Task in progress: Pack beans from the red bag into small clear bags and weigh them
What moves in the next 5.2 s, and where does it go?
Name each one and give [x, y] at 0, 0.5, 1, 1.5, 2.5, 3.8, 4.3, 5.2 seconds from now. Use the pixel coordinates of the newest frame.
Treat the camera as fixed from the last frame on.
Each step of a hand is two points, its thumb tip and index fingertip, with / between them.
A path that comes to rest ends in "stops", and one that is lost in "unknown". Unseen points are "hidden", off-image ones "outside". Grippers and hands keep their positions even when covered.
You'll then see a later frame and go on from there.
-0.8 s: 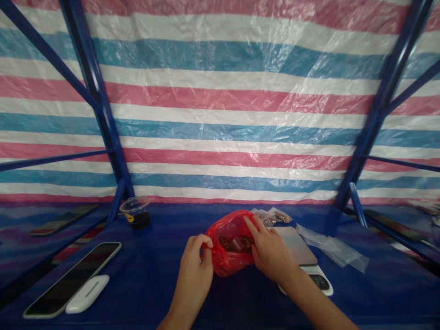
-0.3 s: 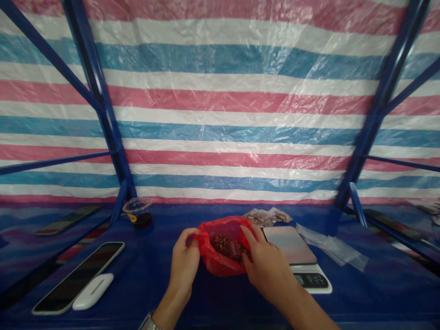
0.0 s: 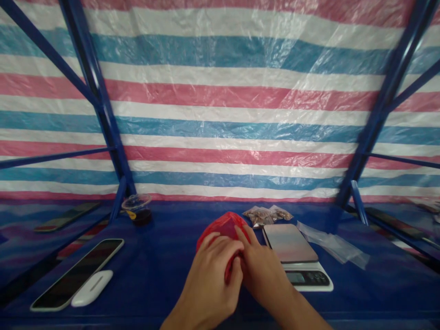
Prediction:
red plastic bag of beans: [223, 233] [227, 240] [227, 243] [225, 253] [231, 252] [227, 251] stops
small clear zip bag: hidden hidden hidden hidden [308, 232] [253, 297] [232, 288] [216, 282]
left hand: [229, 257]/[239, 251] [204, 244]/[210, 243] [200, 249]/[209, 240] [194, 264]/[213, 246] [210, 240]/[216, 238] [266, 291]/[254, 259] [259, 285]/[253, 266] [224, 278]/[225, 269]
right hand: [244, 256]/[234, 227] [259, 249]/[246, 219] [260, 248]/[247, 242] [259, 254]/[251, 245] [316, 230]/[298, 219] [255, 270]/[242, 285] [245, 265]/[238, 275] [241, 249]/[226, 240]

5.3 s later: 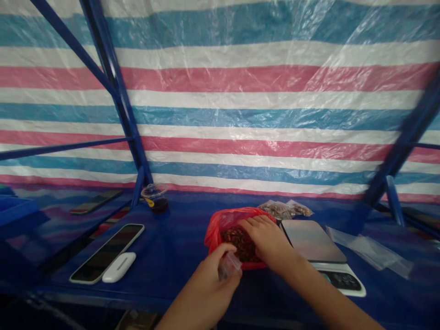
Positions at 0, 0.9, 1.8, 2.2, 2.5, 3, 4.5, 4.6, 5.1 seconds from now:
small clear zip bag: [229, 268] [213, 234] [234, 235] [242, 237] [239, 239] [239, 240] [221, 244] [221, 243] [217, 241]
small clear scoop cup: hidden [234, 232] [247, 225] [252, 227] [248, 234] [244, 235] hidden hidden [237, 240]
left hand: [240, 264]/[238, 250] [222, 233]/[218, 227] [237, 237]/[232, 218] [252, 242]/[247, 227] [246, 240]/[246, 229] [247, 238]/[248, 230] [228, 251]/[225, 237] [227, 250]/[226, 236] [229, 241]/[224, 229]
right hand: [255, 238]/[238, 227] [246, 240]/[225, 226] [251, 229]/[247, 210] [255, 231]/[243, 219] [252, 235]/[238, 230] [254, 234]/[237, 241] [264, 254]/[243, 238] [262, 252]/[241, 236] [248, 248]/[230, 236]

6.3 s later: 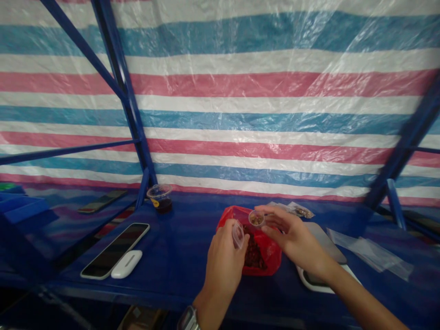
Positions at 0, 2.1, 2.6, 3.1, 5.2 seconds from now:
small clear zip bag: [238, 237] hidden [227, 252] hidden [219, 239]
small clear scoop cup: [256, 219] hidden hidden [246, 239] [247, 231]
right hand: [261, 226]/[252, 212] [273, 263]/[256, 258] [260, 256]/[248, 248] [255, 245]/[243, 238] [254, 237]/[242, 228]

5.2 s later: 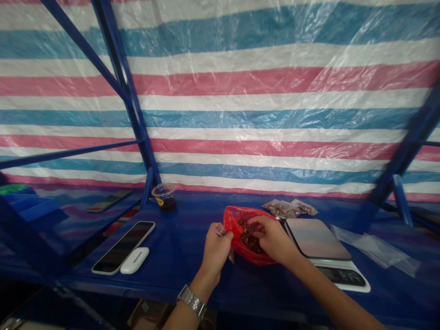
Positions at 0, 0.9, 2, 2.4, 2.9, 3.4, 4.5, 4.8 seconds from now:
small clear zip bag: [223, 237] [238, 236] [237, 227] [261, 226] [317, 237] [317, 239] [315, 237] [315, 236]
small clear scoop cup: [250, 228] [240, 230] hidden hidden hidden hidden hidden hidden
left hand: [231, 230]/[226, 230] [243, 233]/[243, 228] [243, 227]/[236, 214] [263, 235]/[248, 203] [258, 228]/[254, 208] [261, 233]/[269, 226] [264, 235]/[274, 232] [276, 233]/[286, 231]
right hand: [257, 234]/[245, 225] [253, 231]/[230, 222] [251, 225]/[245, 226] [276, 207]/[271, 207] [324, 221]/[316, 219] [338, 218]/[328, 216] [322, 219]/[316, 221] [317, 215]/[312, 219]

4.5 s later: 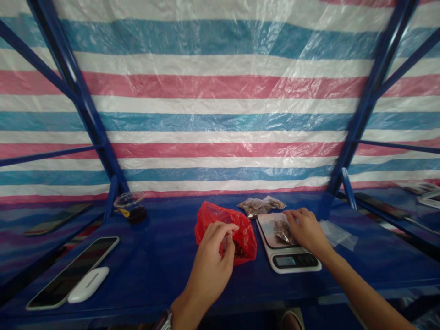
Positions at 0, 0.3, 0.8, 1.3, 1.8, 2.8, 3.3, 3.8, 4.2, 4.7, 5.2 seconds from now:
small clear zip bag: [282, 230] [280, 229] [249, 226] [244, 233] [243, 232] [241, 233] [243, 235] [239, 232] [244, 235] stops
left hand: [230, 235]/[239, 231] [241, 231]/[250, 228] [243, 214]/[245, 216] [239, 214]/[241, 218] [240, 217]/[242, 219] [239, 219]/[241, 221] [242, 220]/[243, 222] [234, 218]/[235, 221] [239, 224]/[240, 225] [240, 221]/[242, 223] [237, 218]/[239, 222]
right hand: [287, 213]/[283, 216] [281, 210]/[279, 213] [254, 213]/[253, 207] [249, 216]/[251, 205] [247, 216]/[250, 205] [242, 218]/[247, 205] [243, 219]/[249, 210] [246, 217]/[251, 208] [251, 219]/[252, 206] [248, 219]/[250, 207] [244, 219]/[247, 205]

